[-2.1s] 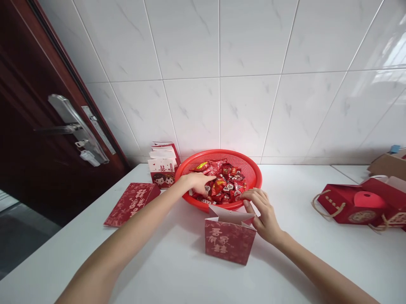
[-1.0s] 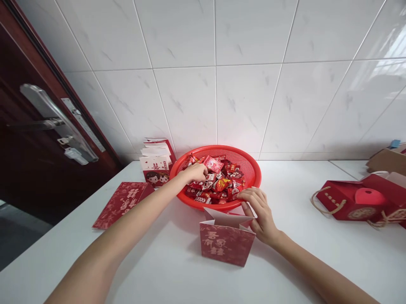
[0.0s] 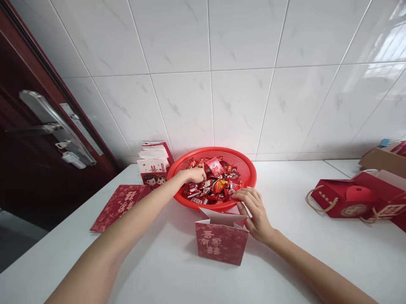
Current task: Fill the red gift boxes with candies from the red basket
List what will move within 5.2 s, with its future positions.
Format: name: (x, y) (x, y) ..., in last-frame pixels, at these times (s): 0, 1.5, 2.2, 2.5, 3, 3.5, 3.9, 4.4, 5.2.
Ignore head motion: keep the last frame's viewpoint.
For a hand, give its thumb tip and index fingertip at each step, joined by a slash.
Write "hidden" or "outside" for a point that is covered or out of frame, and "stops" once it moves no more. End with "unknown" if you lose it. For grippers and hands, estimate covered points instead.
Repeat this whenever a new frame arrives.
bunch of red candy packets: hidden hidden hidden hidden hidden hidden (213, 162) (223, 163) (240, 158)
left hand: (198, 182)/(205, 186) (206, 166)/(207, 167) (206, 162)/(206, 155) (199, 162)/(203, 159) (202, 173)/(211, 164) (213, 171)/(212, 172) (209, 160)/(212, 162) (219, 164)/(221, 164) (211, 171)/(218, 162)
right hand: (241, 202)/(231, 200) (240, 203)/(232, 200) (240, 203)/(232, 200) (240, 203)/(232, 200) (240, 203)/(232, 200) (240, 203)/(232, 200) (240, 200)/(232, 198) (227, 167)/(231, 167) (237, 156)/(243, 157)

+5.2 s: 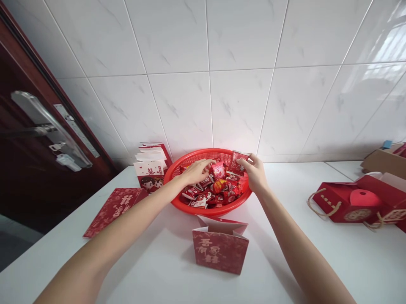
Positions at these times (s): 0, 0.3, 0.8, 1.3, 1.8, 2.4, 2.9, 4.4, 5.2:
left hand: (210, 174)/(217, 165) (218, 192)/(224, 176) (218, 173)/(223, 171) (225, 183)/(231, 172) (216, 166)/(224, 160) (223, 160)/(223, 155) (231, 163)/(235, 151) (220, 172)/(221, 175) (218, 210)/(224, 205)

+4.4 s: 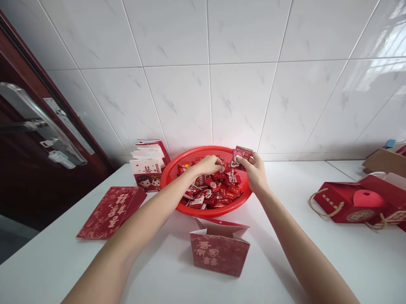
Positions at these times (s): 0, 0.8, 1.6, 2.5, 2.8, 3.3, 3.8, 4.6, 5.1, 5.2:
bunch of red candy packets: (242, 157) (241, 157) (240, 158) (241, 158) (241, 158) (240, 158) (240, 157) (236, 159) (231, 162) (231, 162)
left hand: (219, 170)/(221, 174) (217, 210)/(223, 205) (215, 197)/(222, 185) (215, 164)/(218, 149) (221, 163)/(221, 154) (229, 163)/(223, 158) (221, 146)/(223, 154) (230, 164)/(228, 158) stops
right hand: (237, 155)/(242, 155) (237, 156)/(241, 155) (235, 157)/(240, 156) (236, 158)/(240, 156) (235, 157)/(240, 156) (235, 158)/(239, 155) (235, 158)/(239, 155) (229, 162)/(236, 156) stops

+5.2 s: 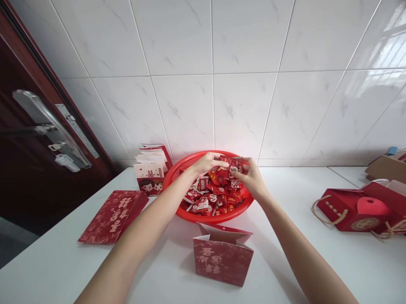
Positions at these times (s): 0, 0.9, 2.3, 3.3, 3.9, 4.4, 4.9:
left hand: (231, 168)/(228, 164) (233, 160)/(228, 162) (231, 158)/(227, 162) (232, 159)/(230, 160) (231, 160)/(231, 159) (232, 161)/(232, 158) (225, 152)/(227, 161)

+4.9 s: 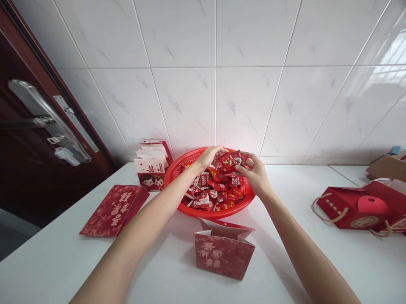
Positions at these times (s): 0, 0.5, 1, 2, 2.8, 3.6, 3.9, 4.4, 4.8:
red patterned paper gift box: (224, 252) (224, 252) (224, 252) (224, 252) (224, 252) (225, 253) (228, 263) (227, 268) (223, 268)
bunch of red candy packets: (235, 161) (235, 161) (235, 161) (237, 158) (222, 177) (238, 215) (233, 241) (236, 260) (236, 294)
left hand: (227, 149)/(229, 157) (219, 196)/(225, 187) unknown
right hand: (233, 164)/(239, 157) (234, 164)/(240, 157) (234, 164)/(240, 157) (237, 161)/(242, 155) (232, 188)/(228, 166) (246, 228)/(243, 212) (242, 246)/(252, 245) (256, 253)/(249, 269) (246, 287)/(228, 292)

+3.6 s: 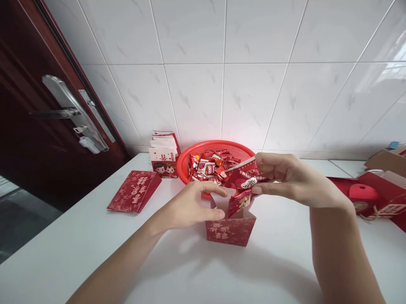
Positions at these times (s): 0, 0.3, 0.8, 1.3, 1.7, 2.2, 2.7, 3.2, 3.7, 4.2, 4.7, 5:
red patterned paper gift box: (230, 223) (233, 229) (231, 232) (228, 233) (228, 233) (230, 234) (226, 233) (228, 230) (231, 217) (228, 214) stops
bunch of red candy packets: (243, 183) (238, 203) (240, 219) (240, 240) (240, 233) (242, 222) (227, 224) (227, 229) hidden hidden hidden hidden
left hand: (226, 216)/(234, 199) (230, 235)/(242, 204) (227, 246)/(241, 218) (232, 248)/(239, 214) (235, 247)/(242, 217) (235, 246)/(241, 224) (242, 247)/(234, 229) (235, 238)/(239, 212) (226, 216)/(231, 191) (214, 196)/(226, 186) (215, 196)/(216, 199) (217, 202)/(217, 202)
right hand: (249, 190)/(247, 182) (246, 207)/(253, 206) (256, 214)/(250, 223) (247, 236)/(234, 238) (244, 224)/(239, 228) (248, 217)/(252, 231) (243, 225)/(235, 235) (249, 223)/(232, 223) (253, 205)/(251, 189) (248, 193)/(247, 199) (241, 195)/(244, 191) (240, 193)/(247, 197)

